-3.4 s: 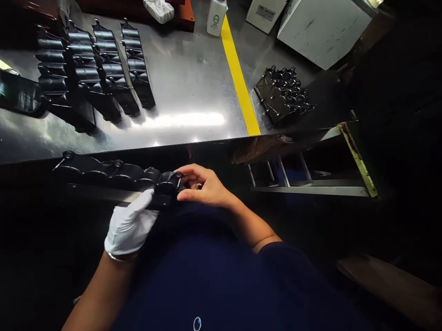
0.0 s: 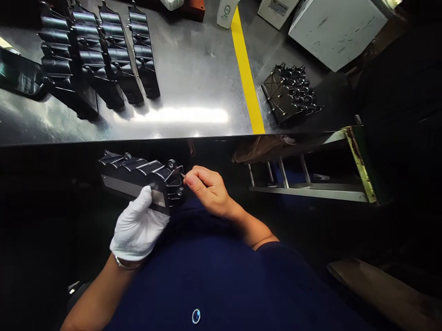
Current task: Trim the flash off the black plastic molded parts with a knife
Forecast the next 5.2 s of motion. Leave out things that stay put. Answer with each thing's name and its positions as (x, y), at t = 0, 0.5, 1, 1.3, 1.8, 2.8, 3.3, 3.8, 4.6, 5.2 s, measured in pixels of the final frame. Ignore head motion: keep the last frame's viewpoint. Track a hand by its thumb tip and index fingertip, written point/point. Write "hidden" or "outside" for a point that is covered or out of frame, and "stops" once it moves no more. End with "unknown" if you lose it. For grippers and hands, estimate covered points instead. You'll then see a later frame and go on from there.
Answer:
black plastic molded part: (142, 181) (159, 183) (153, 185) (149, 184) (145, 184) (106, 184) (105, 188) (132, 183) (139, 185) (160, 188)
small trimming knife: (188, 177) (202, 170) (193, 179) (195, 179) (193, 180) (194, 189) (192, 191) (206, 166) (223, 185) (225, 182)
left hand: (150, 191)/(142, 166) (151, 190)/(149, 175) (151, 190)/(146, 179) (151, 192)/(148, 175) (149, 189)/(149, 170) (168, 199)/(155, 184) (174, 198)/(154, 179) (164, 187)/(164, 186) (171, 195)/(166, 184) (177, 194)/(181, 194)
right hand: (186, 178)/(185, 189) (196, 174)/(191, 182) (192, 185)/(186, 185) (193, 182)/(188, 182) (193, 185)/(186, 186) (194, 192)/(188, 198) (191, 194)/(190, 202) (202, 170)/(203, 165) (197, 204)/(208, 206) (196, 203)/(211, 198)

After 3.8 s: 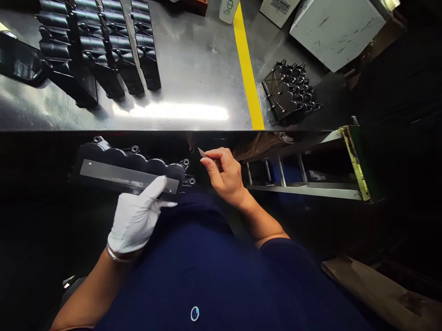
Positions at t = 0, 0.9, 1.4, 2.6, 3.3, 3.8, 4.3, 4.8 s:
black plastic molded part: (131, 171) (138, 173) (159, 177) (163, 177) (169, 180) (167, 178) (173, 217) (175, 213)
small trimming knife: (205, 156) (222, 177) (224, 173) (224, 173) (216, 186) (207, 180) (198, 183) (194, 175)
left hand: (164, 176)/(164, 175) (170, 185)/(166, 173) (176, 184)/(181, 184) (177, 182)/(183, 178) (169, 180)/(174, 179) (168, 185)/(163, 179) (179, 201)/(174, 204) (177, 194)/(173, 199)
right hand: (202, 161)/(202, 157) (196, 194)/(206, 197) (195, 192)/(210, 189) (198, 194)/(219, 191) (196, 212)/(183, 188) (185, 195)/(177, 167) (183, 192)/(181, 188) (186, 178)/(186, 184)

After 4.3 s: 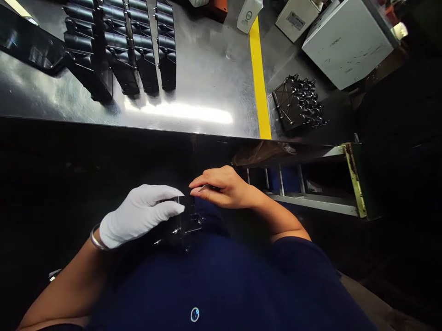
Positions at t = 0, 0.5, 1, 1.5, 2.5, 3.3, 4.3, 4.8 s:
black plastic molded part: (181, 221) (183, 216) (182, 223) (181, 212) (182, 212) (183, 212) (183, 199) (184, 200)
small trimming knife: (207, 188) (204, 180) (205, 194) (198, 188) (203, 194) (213, 194) (215, 184) (217, 188)
left hand: (189, 205)/(183, 207) (187, 197)/(182, 202) (190, 199)/(184, 209) (180, 193)/(178, 195) (181, 191)/(178, 194) (182, 193)/(179, 196) (176, 179)/(175, 183) (178, 180)/(177, 184)
right hand: (192, 196)/(190, 191) (197, 182)/(194, 187) (195, 199)/(191, 199) (196, 188)/(198, 198) (200, 197)/(201, 204) (199, 230)/(206, 209) (188, 208)/(206, 195) (194, 209)/(211, 199)

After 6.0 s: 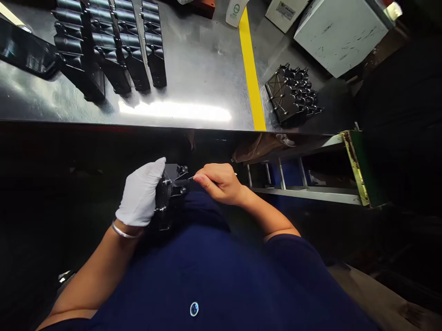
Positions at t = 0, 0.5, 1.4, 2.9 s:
black plastic molded part: (169, 195) (173, 193) (176, 188) (154, 151)
small trimming knife: (209, 177) (201, 189) (209, 181) (186, 141)
left hand: (167, 160)/(171, 173) (168, 167)/(167, 174) (168, 162)/(167, 172) (167, 158)/(158, 154)
right hand: (193, 179)/(191, 184) (194, 193)/(200, 202) (184, 212)/(205, 195) (179, 142)/(173, 143)

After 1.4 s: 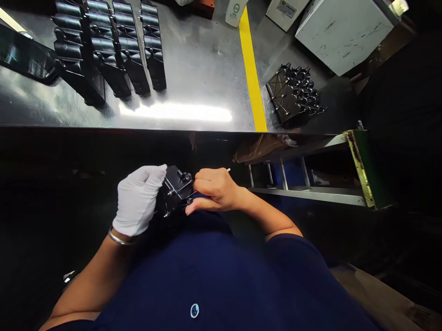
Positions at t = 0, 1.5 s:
black plastic molded part: (175, 191) (152, 155)
small trimming knife: (208, 184) (185, 144)
left hand: (167, 165)/(165, 175) (166, 162)/(157, 157)
right hand: (183, 217)/(204, 198) (177, 146)/(171, 147)

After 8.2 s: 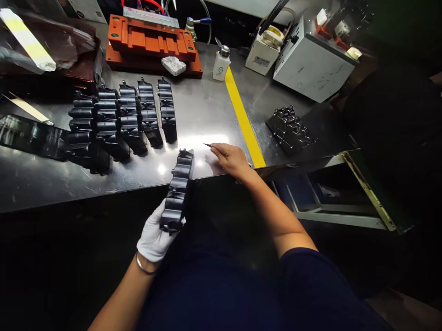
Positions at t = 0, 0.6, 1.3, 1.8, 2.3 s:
black plastic molded part: (178, 191) (187, 198) (184, 197) stops
small trimming knife: (218, 150) (218, 170) (224, 173) stops
left hand: (171, 198)/(175, 196) (188, 202)/(184, 194) (180, 203)/(173, 191) unknown
right hand: (212, 148)/(207, 146) (200, 165)/(208, 171) (202, 172)/(212, 178) (201, 182)/(214, 183) (201, 181)/(214, 183)

